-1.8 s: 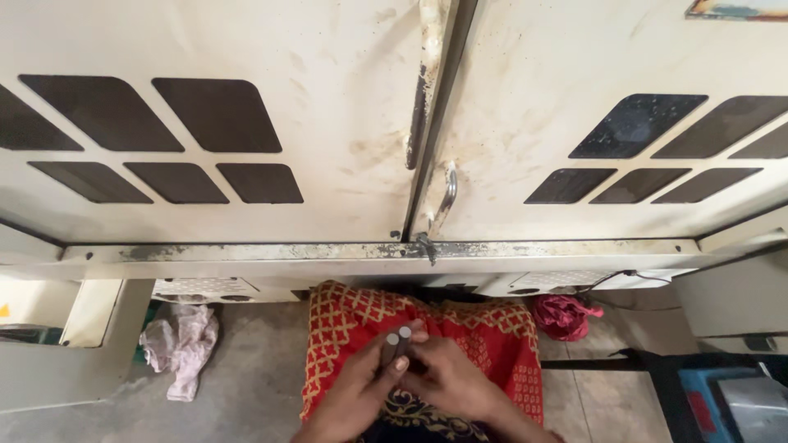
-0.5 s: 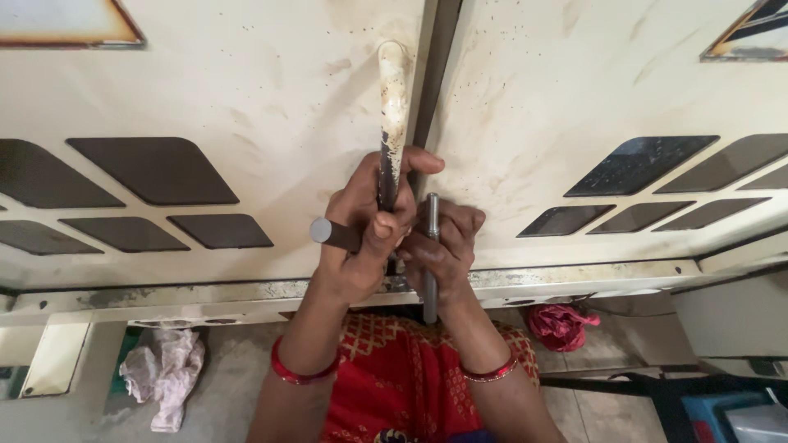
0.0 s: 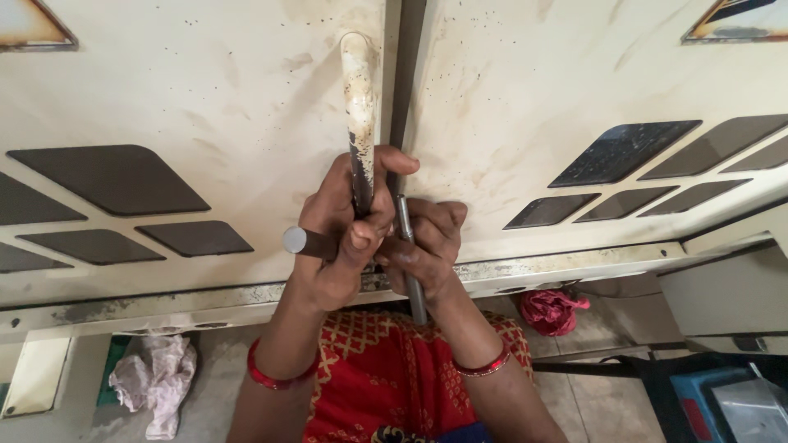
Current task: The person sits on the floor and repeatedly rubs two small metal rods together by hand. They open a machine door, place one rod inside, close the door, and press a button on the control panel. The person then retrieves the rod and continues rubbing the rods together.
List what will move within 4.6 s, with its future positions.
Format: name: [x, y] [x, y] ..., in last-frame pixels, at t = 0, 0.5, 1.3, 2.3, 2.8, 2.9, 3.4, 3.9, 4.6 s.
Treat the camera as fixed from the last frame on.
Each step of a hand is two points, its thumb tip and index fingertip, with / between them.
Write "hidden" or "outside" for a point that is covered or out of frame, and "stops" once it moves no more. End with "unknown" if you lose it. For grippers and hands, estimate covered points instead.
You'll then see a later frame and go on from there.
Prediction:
dark steel rod: [316, 245] [313, 247] [325, 252] [331, 257] [328, 256] [324, 260] [327, 262] stops
left hand: [362, 234]/[398, 163] [356, 234]/[389, 153] [370, 234]/[385, 157] [377, 230]/[380, 162] [378, 228]/[384, 153] [372, 234]/[381, 153] [380, 236]/[381, 157] stops

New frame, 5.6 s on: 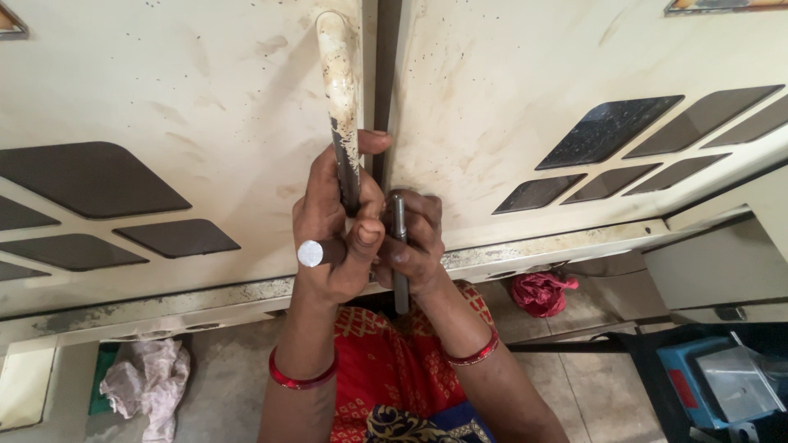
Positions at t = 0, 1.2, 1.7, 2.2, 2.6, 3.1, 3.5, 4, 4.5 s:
left hand: [377, 224]/[366, 144] [380, 222]/[371, 145] [381, 220]/[368, 143] [382, 218]/[368, 142] [383, 219]/[369, 142] [383, 219]/[369, 142] [389, 216]/[369, 140] [389, 206]/[366, 144] [385, 202]/[360, 143]
right hand: [355, 247]/[372, 242] [358, 234]/[376, 242] [363, 231]/[378, 239] [363, 231]/[381, 240] [360, 232]/[380, 240] [360, 232]/[379, 239] [361, 230]/[377, 235] [359, 225]/[375, 227] [357, 227]/[369, 230]

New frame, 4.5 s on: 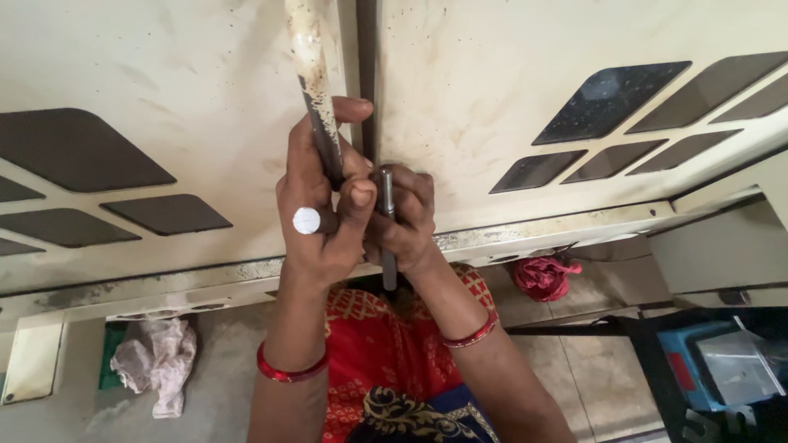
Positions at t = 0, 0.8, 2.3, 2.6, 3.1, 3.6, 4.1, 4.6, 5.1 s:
dark steel rod: [319, 221] [317, 220] [319, 214] [324, 212] [324, 212] [324, 210] [327, 210] stops

